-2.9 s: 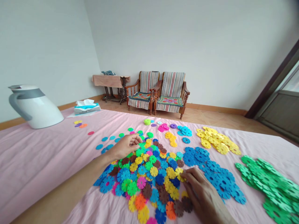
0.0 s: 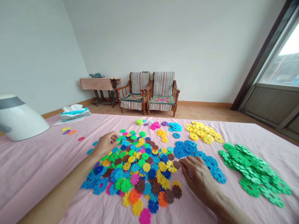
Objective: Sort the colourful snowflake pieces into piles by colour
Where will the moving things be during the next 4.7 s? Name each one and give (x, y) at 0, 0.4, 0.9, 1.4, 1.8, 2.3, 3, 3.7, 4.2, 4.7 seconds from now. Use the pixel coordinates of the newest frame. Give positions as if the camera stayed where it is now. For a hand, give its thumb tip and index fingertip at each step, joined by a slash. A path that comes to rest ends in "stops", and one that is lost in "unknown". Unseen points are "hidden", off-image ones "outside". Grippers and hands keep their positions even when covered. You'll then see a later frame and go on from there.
green snowflake piece: hidden (154, 168) (162, 174) hidden hidden hidden hidden hidden hidden hidden
green snowflake piece: hidden hidden hidden hidden hidden hidden (149, 163) (216, 146) hidden hidden
left hand: (120, 143)/(119, 140) (151, 167)/(153, 169) (154, 175)/(157, 175) (127, 143)/(127, 143) (122, 153)/(121, 154) (118, 163)/(120, 157) (145, 162)/(144, 164) (135, 152)/(135, 153) (130, 146)/(129, 146) (117, 157)/(115, 156)
right hand: (181, 165)/(179, 168) (172, 173)/(170, 173) (170, 177)/(167, 181) (235, 152)/(239, 159) (217, 149)/(219, 151) (207, 152)/(207, 154) (176, 169)/(171, 169) (218, 147)/(222, 155) (251, 149)/(251, 153) (213, 149)/(214, 152)

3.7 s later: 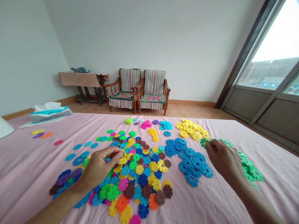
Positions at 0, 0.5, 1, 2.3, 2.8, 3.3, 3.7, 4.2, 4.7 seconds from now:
green snowflake piece: hidden hidden hidden (110, 149) (149, 183) (216, 143) hidden hidden hidden
left hand: (123, 155)/(124, 155) (118, 149)/(117, 148) (102, 161)/(100, 161) (111, 151)/(108, 151) (148, 184)/(149, 187) (123, 154)/(123, 157) (119, 151)/(119, 152) (102, 176)/(98, 179) (100, 168)/(101, 166)
right hand: (206, 144)/(210, 151) (234, 144)/(233, 148) (202, 146)/(202, 149) (189, 152)/(188, 153) (152, 187)/(152, 189) (218, 143)/(220, 148) (233, 147)/(233, 151) (212, 146)/(212, 146) (209, 146)/(210, 146)

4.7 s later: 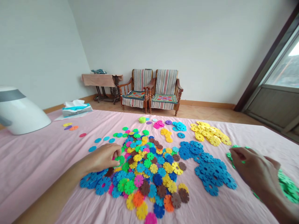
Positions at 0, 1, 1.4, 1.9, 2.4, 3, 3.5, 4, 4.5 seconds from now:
green snowflake piece: (120, 161) (159, 171) (178, 165) hidden hidden hidden hidden hidden hidden
left hand: (118, 161)/(118, 159) (156, 172)/(152, 171) (154, 172)/(153, 171) (148, 162)/(147, 164) (139, 192)/(147, 169) (138, 158)/(145, 147) (125, 164)/(123, 165) (125, 172)/(130, 167) (126, 166)/(125, 161)
right hand: (232, 153)/(231, 153) (179, 174)/(175, 172) (185, 168)/(187, 175) (261, 156)/(263, 164) (247, 152)/(249, 156) (237, 153)/(238, 157) (234, 156)/(236, 160) (233, 155)/(235, 159) (231, 154)/(233, 157)

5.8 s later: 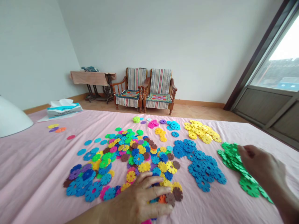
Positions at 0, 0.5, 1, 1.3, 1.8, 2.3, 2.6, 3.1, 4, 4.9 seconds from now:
left hand: outside/(178, 215) (150, 197)/(160, 175) (125, 153)/(131, 146) (137, 171)/(142, 153) (129, 159)/(134, 152) (131, 171)/(140, 163) (113, 147)/(113, 137) (119, 176)/(129, 166) (129, 173)/(139, 157) (154, 181)/(153, 187)
right hand: (238, 147)/(240, 154) (241, 150)/(242, 152) (233, 151)/(233, 151) (226, 151)/(226, 152) (223, 152)/(224, 152) (223, 152)/(224, 153) (223, 152)/(223, 154) (220, 153)/(222, 155) (220, 153)/(220, 154) (212, 152)/(210, 153)

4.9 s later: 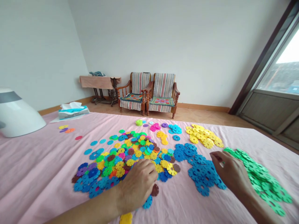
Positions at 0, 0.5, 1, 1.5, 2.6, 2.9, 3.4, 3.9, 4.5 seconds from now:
heap of mixed-colour snowflake pieces: (127, 163) (124, 160) (122, 161) (120, 162) (119, 161) (118, 162) (117, 166) (119, 164) (119, 160)
left hand: (154, 181)/(154, 187) (183, 175)/(176, 153) (166, 163)/(166, 162) (150, 158)/(155, 160) (168, 177)/(166, 172) (155, 173)/(151, 172) outside/(175, 201) (146, 166)/(155, 159) (118, 203)/(132, 178)
right hand: (212, 156)/(211, 157) (186, 168)/(184, 170) (187, 168)/(185, 171) (187, 167)/(185, 171) (190, 165)/(189, 172) (195, 162)/(192, 165) stops

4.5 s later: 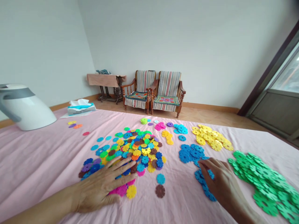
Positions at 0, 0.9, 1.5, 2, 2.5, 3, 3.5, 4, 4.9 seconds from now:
blue snowflake piece: hidden (231, 188) (231, 188) (225, 171) (215, 162) hidden hidden hidden hidden
pile of blue snowflake pieces: (199, 162) (199, 162) (199, 162) (199, 162) (199, 162) (199, 162) (209, 168) (206, 171) (208, 173)
left hand: (123, 200)/(138, 177) (150, 210)/(166, 182) (159, 178)/(169, 165) (170, 170)/(172, 164) (157, 168)/(162, 163) stops
right hand: (201, 166)/(198, 166) (229, 156)/(226, 156) (230, 186)/(231, 182) (226, 173)/(232, 178) (217, 161)/(217, 165) (217, 159)/(214, 163) (178, 157)/(177, 148) (187, 145)/(185, 143) (195, 154)/(190, 154)

